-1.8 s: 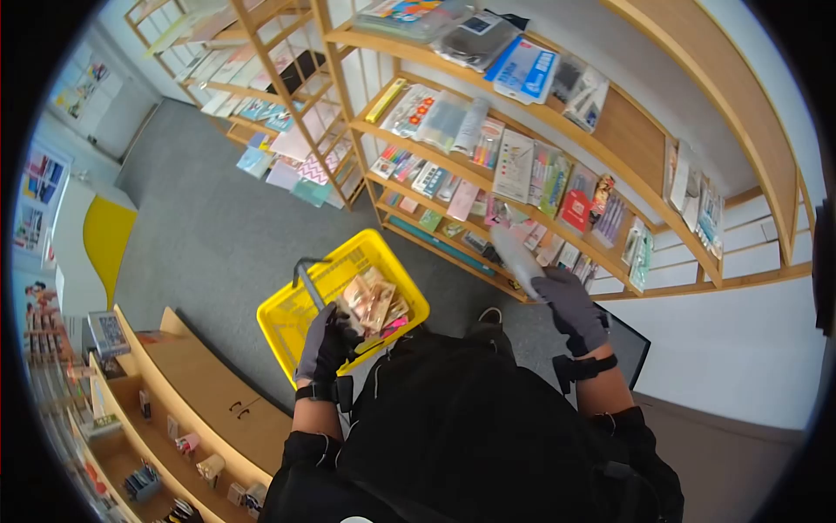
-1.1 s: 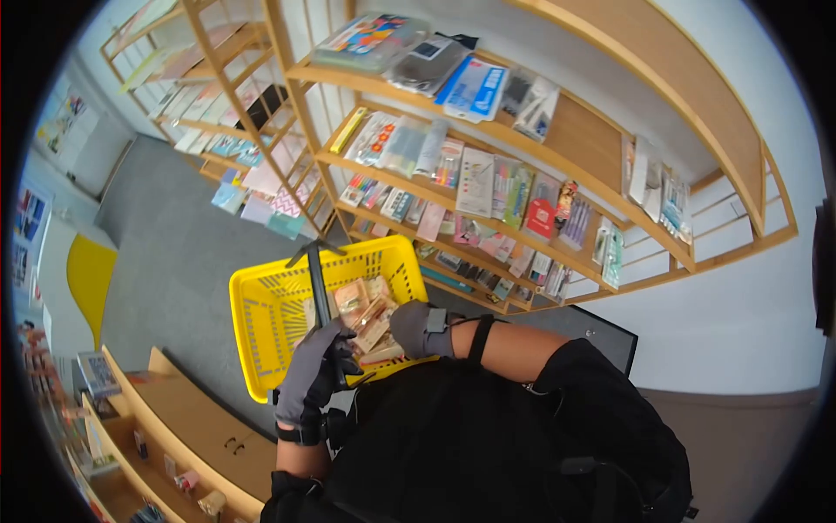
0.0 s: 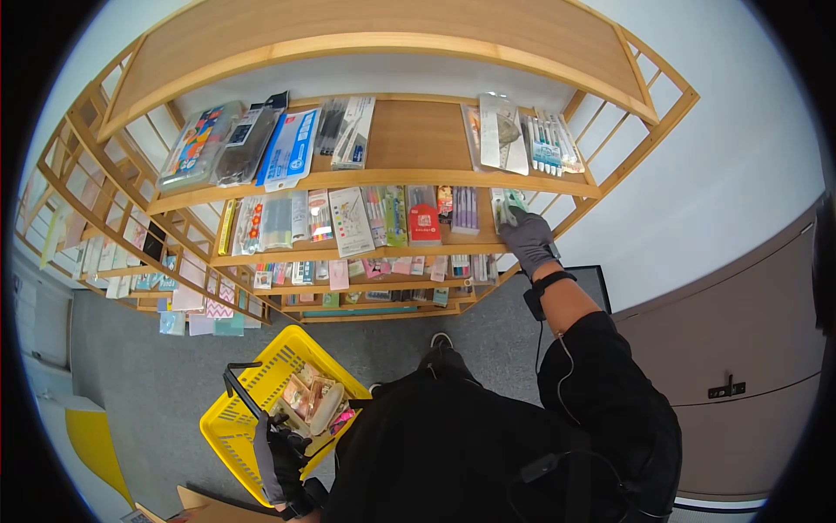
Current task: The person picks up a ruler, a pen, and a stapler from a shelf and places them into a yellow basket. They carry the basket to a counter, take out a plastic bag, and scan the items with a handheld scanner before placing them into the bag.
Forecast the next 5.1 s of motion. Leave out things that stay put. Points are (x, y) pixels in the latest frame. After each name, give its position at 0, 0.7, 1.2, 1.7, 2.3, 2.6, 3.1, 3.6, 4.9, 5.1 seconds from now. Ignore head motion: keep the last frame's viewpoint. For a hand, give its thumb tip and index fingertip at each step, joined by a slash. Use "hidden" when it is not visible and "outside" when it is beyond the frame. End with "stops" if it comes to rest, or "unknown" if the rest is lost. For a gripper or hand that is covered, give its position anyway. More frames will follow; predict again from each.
yellow shopping basket: (282, 413) (289, 416) (273, 433) (266, 412) (278, 387) (281, 400) (284, 394) (285, 402) (293, 400) (280, 414)
clear whitish stationery packet: (327, 408) (332, 409) (310, 431) (309, 413) hidden hidden hidden hidden hidden hidden
white and green pen packet: (500, 209) (502, 207) (487, 225) (340, 373) (322, 389) (323, 394) (327, 390) (326, 398) (334, 393) (321, 408)
mint green pen pack: (517, 205) (517, 205) (517, 205) (517, 205) (517, 205) (517, 205) (504, 206) stops
left hand: (262, 415)/(285, 418) (265, 418)/(288, 423) (257, 438)/(280, 436) (264, 407)/(285, 411) (272, 389)/(294, 391) (259, 402)/(282, 406) (261, 399)/(282, 405) (260, 405)/(284, 408) (272, 410)/(294, 411) (262, 422)/(287, 420)
right hand: (500, 225)/(513, 208) (496, 221)/(516, 212) (495, 222)/(501, 221) (364, 369)/(357, 355) (348, 359)/(337, 346) (443, 235)/(442, 220) (493, 227)/(515, 211) (488, 227)/(503, 217) (507, 210)/(512, 207) (506, 214)/(503, 206)

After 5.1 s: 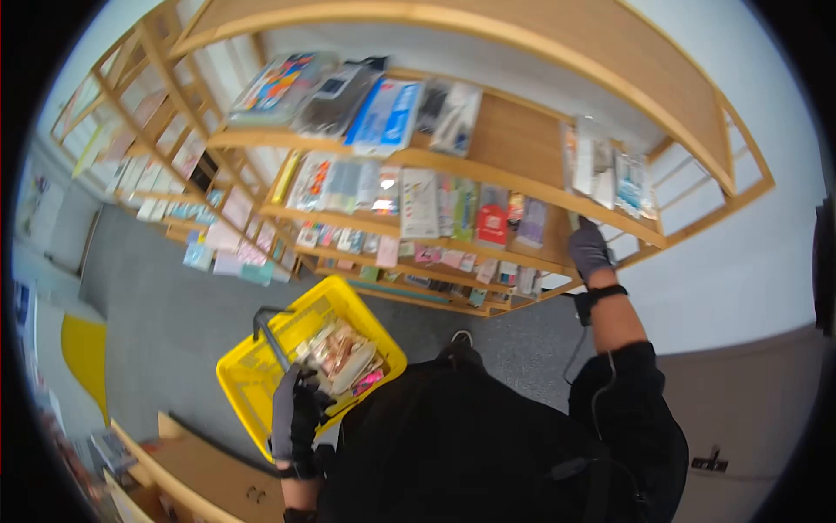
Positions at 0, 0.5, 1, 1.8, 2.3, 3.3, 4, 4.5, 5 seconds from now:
yellow shopping basket: (310, 363) (311, 345) (298, 358) (307, 381) (290, 384) (226, 334) (241, 361) (236, 355) (231, 349)
mint green pen pack: (575, 222) (367, 318) (330, 342) (325, 370) (294, 372) (233, 323) (241, 347) (238, 342) (235, 335)
clear packet with pink pen: (367, 184) (367, 184) (367, 184) (367, 184) (367, 184) (367, 184) (368, 180) (398, 200) (349, 191)
left hand: (288, 367)/(315, 371) (314, 345)/(332, 353) (294, 362)/(316, 371) (307, 391)/(315, 391) (283, 393)/(296, 395) (227, 340)/(236, 345) (248, 368)/(252, 379) (229, 357)/(241, 363) (225, 351)/(237, 358)
right hand: (577, 229)/(576, 221) (406, 317)/(382, 304) (370, 356)/(357, 348) (503, 348)/(511, 349) (486, 335)/(497, 346) (352, 243)/(357, 243) (377, 193)/(374, 167) (390, 147)/(405, 131) (383, 191)/(383, 180)

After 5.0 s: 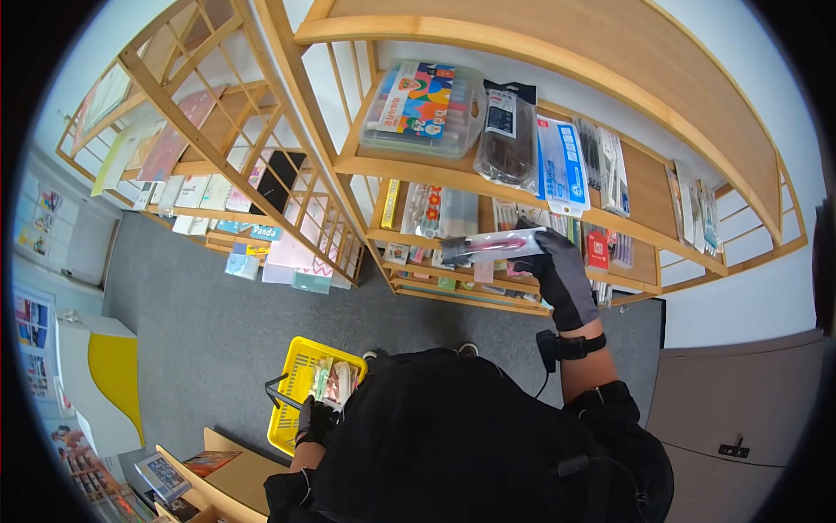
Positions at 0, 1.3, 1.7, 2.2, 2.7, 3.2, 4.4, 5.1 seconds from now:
yellow shopping basket: (315, 391) (297, 363) (298, 353) (315, 347) (321, 350) (315, 355) (321, 375) (296, 399)
mint green pen pack: (321, 378) (319, 342) (320, 338) (336, 329) (336, 338) (328, 345) (329, 363) (299, 387)
clear packet with pink pen: (496, 246) (353, 348) (348, 341) (374, 340) (364, 349) (358, 351) hidden hidden
left hand: (307, 394)/(324, 400) (311, 369)/(320, 380) (325, 371)/(329, 378) (320, 358)/(325, 369) (301, 360)/(312, 371) (310, 369)/(313, 370) (307, 376)/(315, 383) (286, 410)/(297, 418)
right hand: (530, 245)/(524, 232) (379, 329)/(367, 319) (370, 345)/(362, 330) (386, 308)/(380, 289) (498, 307)/(495, 311) (517, 341)/(514, 350) (506, 339)/(508, 347) (404, 262)/(405, 266)

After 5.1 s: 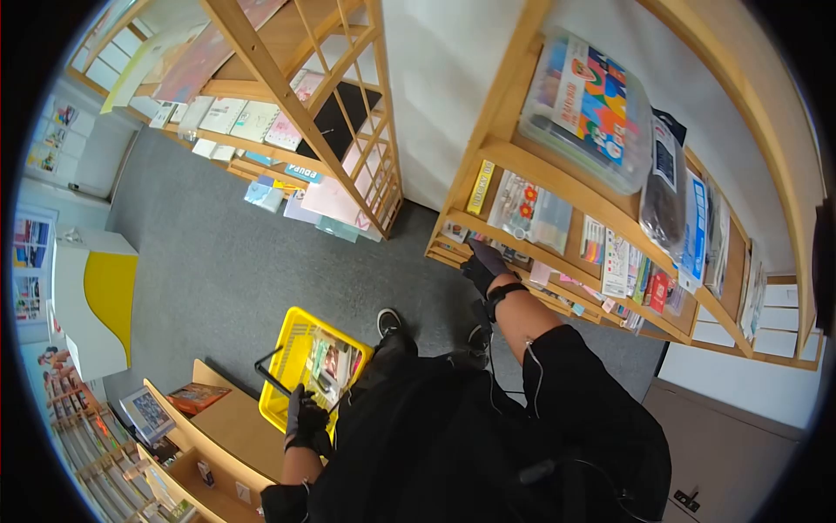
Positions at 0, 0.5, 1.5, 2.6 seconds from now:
yellow shopping basket: (313, 370) (306, 389) (309, 345) (335, 340)
mint green pen pack: (319, 357) (310, 375) (321, 325) (357, 324)
small pink stationery pack: hidden hidden (454, 322) (373, 355)
left hand: (301, 381)/(312, 390) (290, 403)/(299, 411) (308, 359)/(317, 371) (328, 350)/(334, 364)
right hand: (466, 242)/(465, 246) (473, 226)/(474, 227) (479, 342)/(484, 336) (484, 322)/(485, 325)

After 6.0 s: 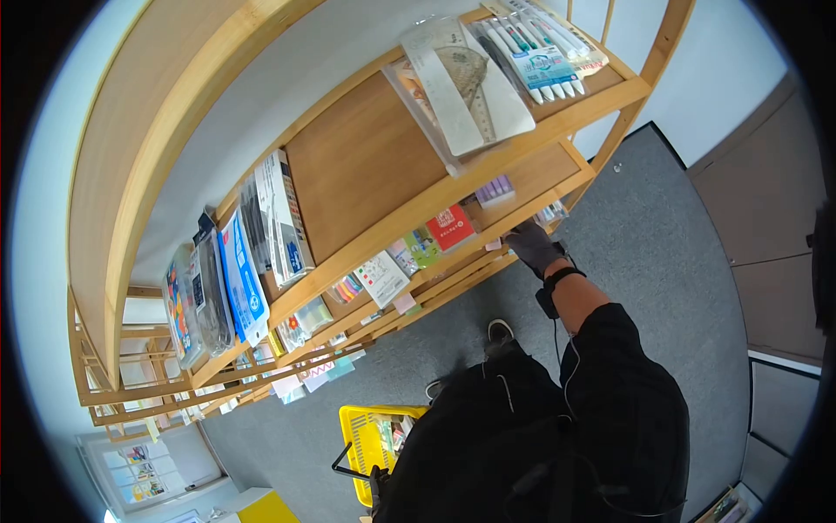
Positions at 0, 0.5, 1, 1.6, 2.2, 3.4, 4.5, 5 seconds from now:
yellow shopping basket: (378, 447) (375, 437) (377, 443) (381, 449) (337, 448) (338, 450) (349, 435) (353, 438)
purple pen pack: (494, 191) (494, 191) (476, 174) (497, 181) (368, 383) (372, 445) (372, 428) hidden
slim red-orange patterned box: hidden (462, 192) (462, 192) (462, 192) (462, 192) hidden (485, 198) (491, 192)
right hand: (505, 231)/(506, 221) (557, 199)/(552, 187) (457, 201)/(481, 168) (494, 203)/(508, 169) (386, 411)/(352, 388) (437, 174)/(447, 155) (518, 202)/(513, 180) (521, 167)/(513, 150)

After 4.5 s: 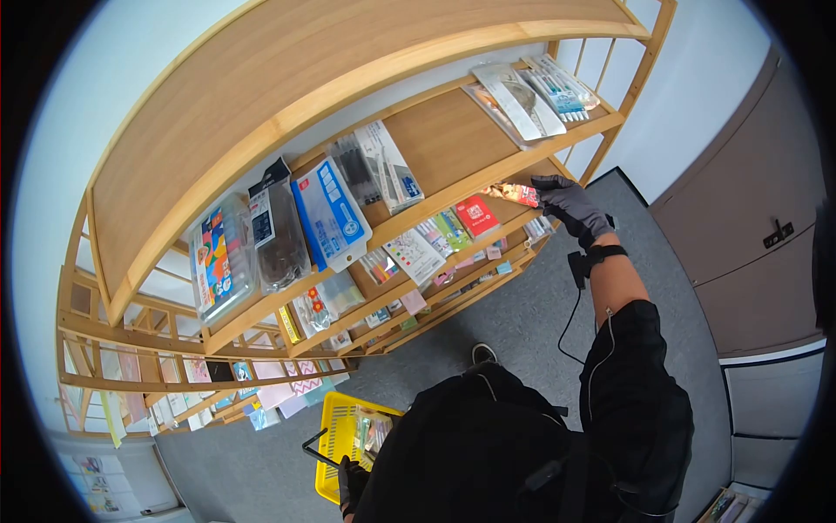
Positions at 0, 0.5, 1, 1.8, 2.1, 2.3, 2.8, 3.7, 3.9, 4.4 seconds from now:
yellow shopping basket: (354, 442) (357, 446) (362, 453) (360, 451) (359, 451) (367, 459) (376, 477) outside outside outside
purple pen pack: (376, 435) hidden hidden hidden (381, 440) (385, 448) (386, 461) outside outside outside
left hand: (335, 454)/(347, 461) (325, 452)/(337, 459) (325, 454)/(337, 460) (335, 452)/(347, 459) (346, 459)/(357, 465) (362, 469)/(374, 477) (399, 494)/(395, 498) outside outside outside
right hand: (540, 195)/(534, 181) (539, 172)/(532, 162) (532, 148)/(531, 145) (469, 243)/(491, 199) (468, 245)/(489, 203) (461, 249)/(479, 207) (442, 308)/(442, 283) (410, 382)/(420, 383) (392, 389)/(405, 390) (332, 436)/(341, 433)

